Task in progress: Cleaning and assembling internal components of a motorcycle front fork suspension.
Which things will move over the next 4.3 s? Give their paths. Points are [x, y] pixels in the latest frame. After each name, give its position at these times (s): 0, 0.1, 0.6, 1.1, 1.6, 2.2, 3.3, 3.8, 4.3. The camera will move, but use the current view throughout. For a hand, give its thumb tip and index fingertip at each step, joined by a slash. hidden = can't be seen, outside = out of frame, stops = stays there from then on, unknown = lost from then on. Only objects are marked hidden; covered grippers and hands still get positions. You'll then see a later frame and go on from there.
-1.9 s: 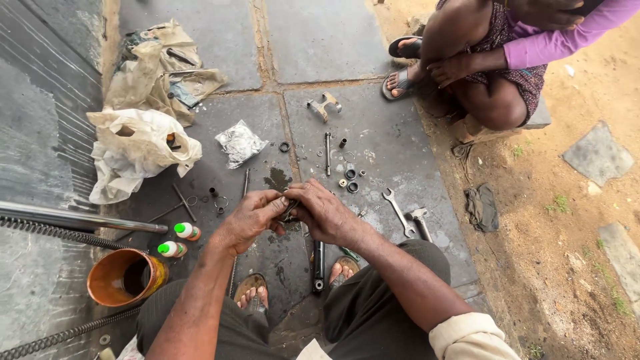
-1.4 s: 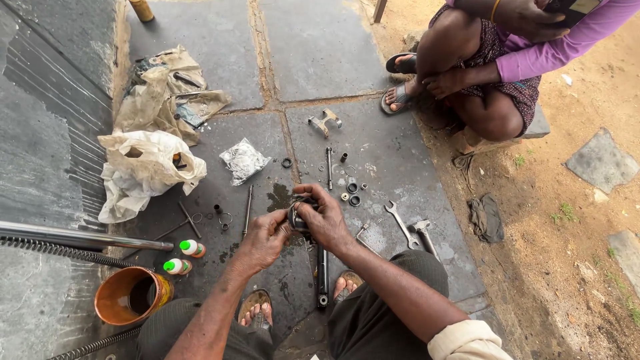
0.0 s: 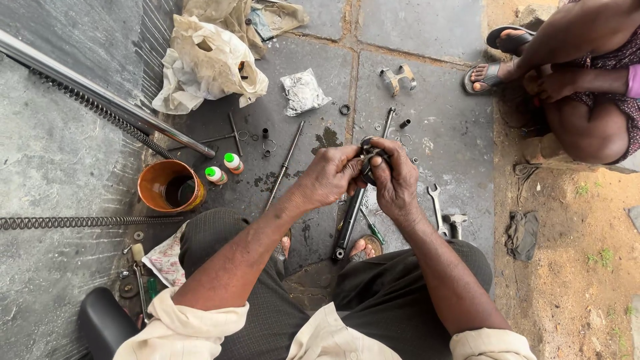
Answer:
dark striped rag: [371, 160] [371, 159] [373, 161] [373, 169] [373, 165] [381, 163] [380, 193] [367, 152] [354, 148]
brass threaded fork cap: hidden hidden hidden hidden hidden [364, 162] [370, 148] [334, 142] [338, 158]
left hand: [367, 160]/[368, 170] [367, 164]/[364, 167] [362, 170]/[363, 150] [357, 171]/[360, 144] [356, 166]/[358, 138] [363, 174]/[365, 156] [368, 152]/[365, 140] [327, 144]/[338, 126] [336, 163]/[347, 150]
right hand: [375, 159]/[372, 144] [374, 154]/[371, 141] [377, 151]/[373, 139] [377, 145]/[369, 143] [375, 148]/[374, 143] [388, 135]/[386, 134] [373, 160]/[364, 161] [370, 151]/[370, 143] [353, 153]/[349, 141]

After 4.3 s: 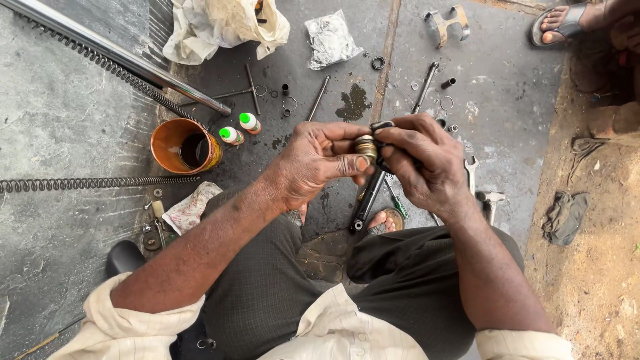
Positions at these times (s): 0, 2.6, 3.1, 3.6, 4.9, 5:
dark striped rag: [388, 142] hidden hidden [597, 203] [568, 213] [618, 226]
brass threaded fork cap: [366, 149] [303, 101] stops

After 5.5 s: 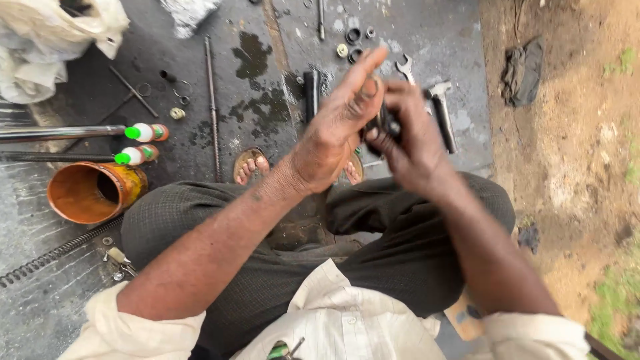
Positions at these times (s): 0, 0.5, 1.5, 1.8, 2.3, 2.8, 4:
dark striped rag: [382, 122] [459, 23] [454, 87] [375, 196] [489, 184] [384, 201] hidden
black fork outer tube: [312, 105] [311, 122] [343, 76] [326, 127] [290, 121] [279, 121] [270, 127]
left hand: [360, 87]/[369, 52] [329, 101]/[302, 95] [360, 96]/[351, 73] [343, 171]/[350, 145] [312, 147]/[319, 118] [315, 158]/[320, 127] [306, 170]/[316, 139]
right hand: [365, 124]/[375, 101] [451, 19]/[465, 24] [469, 109]/[473, 62] [418, 203]/[400, 182] [495, 184]/[493, 151] [356, 220]/[346, 201] [354, 199]/[343, 188]

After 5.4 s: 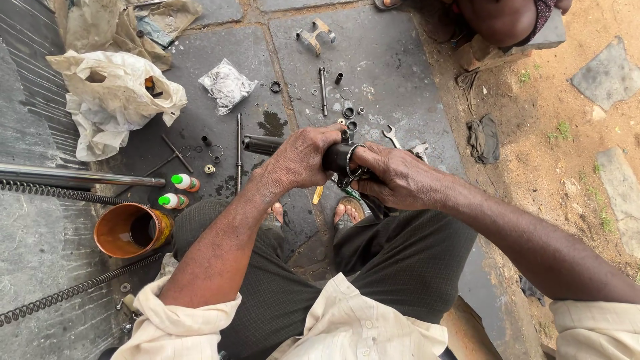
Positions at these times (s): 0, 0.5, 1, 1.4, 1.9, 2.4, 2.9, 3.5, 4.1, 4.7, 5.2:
dark striped rag: [372, 195] [372, 193] [373, 179] hidden hidden hidden [361, 204] [359, 194] [376, 198] [350, 202] [355, 197]
black fork outer tube: [305, 153] [305, 156] [303, 156] [307, 162] [308, 166] [311, 167] [297, 155] [292, 146] [315, 153] [298, 133] [295, 135]
left hand: [328, 173]/[340, 143] [329, 174]/[338, 149] [329, 177]/[341, 153] [335, 182]/[342, 158] [330, 188]/[337, 167] [332, 191]/[340, 168] [324, 172]/[331, 148] [319, 157]/[322, 137] [335, 167]/[337, 141] [320, 146]/[321, 124] [319, 148]/[323, 128]
right hand: [355, 191]/[353, 171] [353, 187]/[357, 168] [363, 179]/[361, 165] [355, 189]/[359, 175] [360, 185]/[354, 174] [362, 185]/[356, 174] [340, 195]/[340, 175] [342, 187]/[343, 167] [349, 185]/[343, 152] [340, 174]/[339, 157] [340, 178]/[341, 166]

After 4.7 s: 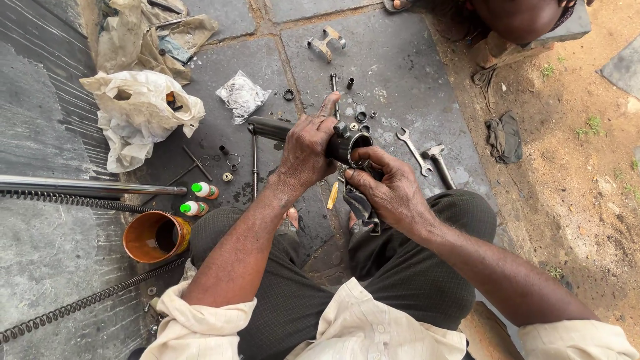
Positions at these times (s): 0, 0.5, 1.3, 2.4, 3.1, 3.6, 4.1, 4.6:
dark striped rag: [362, 203] [367, 197] [392, 171] [357, 172] [343, 171] [365, 160] [339, 173] [350, 177]
black fork outer tube: [310, 136] [307, 138] [308, 135] [315, 155] [306, 146] [322, 162] [304, 144] [300, 140]
left hand: [332, 148]/[332, 126] [332, 150]/[335, 131] [330, 136]/[326, 116] [339, 155]/[325, 135] [339, 150]/[337, 120] [347, 152]/[336, 124] [332, 144]/[326, 113] [321, 129]/[297, 97]
right hand: [351, 175]/[351, 159] [351, 179]/[353, 167] [380, 149]/[381, 147] [357, 141]/[353, 145] [350, 150]/[344, 142] [361, 144]/[359, 137] [343, 152]/[338, 148] [348, 163]/[350, 159]

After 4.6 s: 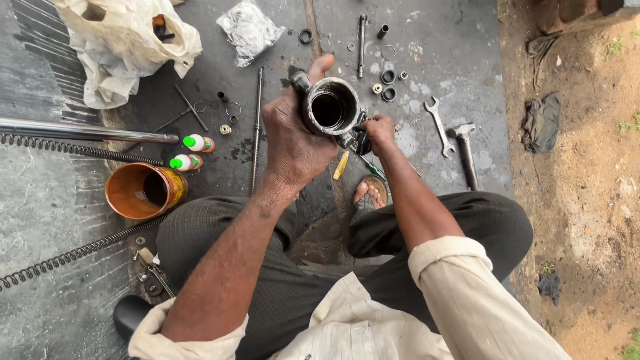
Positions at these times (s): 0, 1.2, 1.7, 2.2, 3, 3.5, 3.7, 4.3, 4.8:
dark striped rag: [362, 138] [379, 164] [385, 161] [406, 145] [385, 189] [463, 104] [487, 107] [377, 118] [406, 149]
black fork outer tube: [320, 118] [317, 150] [316, 151] [311, 128] [315, 119] [336, 115] [365, 129] [365, 144] [305, 111]
left hand: [350, 105]/[326, 55] [362, 166]/[362, 141] [356, 172]/[364, 146] [378, 137]/[369, 112] [382, 136]/[381, 117] [386, 107]/[383, 85] [398, 135]/[399, 117] [386, 163]/[400, 143] [382, 105]/[374, 91]
right hand: [363, 122]/[366, 116] [425, 187]/[385, 172] [430, 177]/[382, 167] [393, 179]/[398, 152] [402, 188]/[406, 181] [482, 122]/[466, 121] [469, 138]/[488, 82] [412, 150]/[391, 134] [417, 119]/[410, 115]

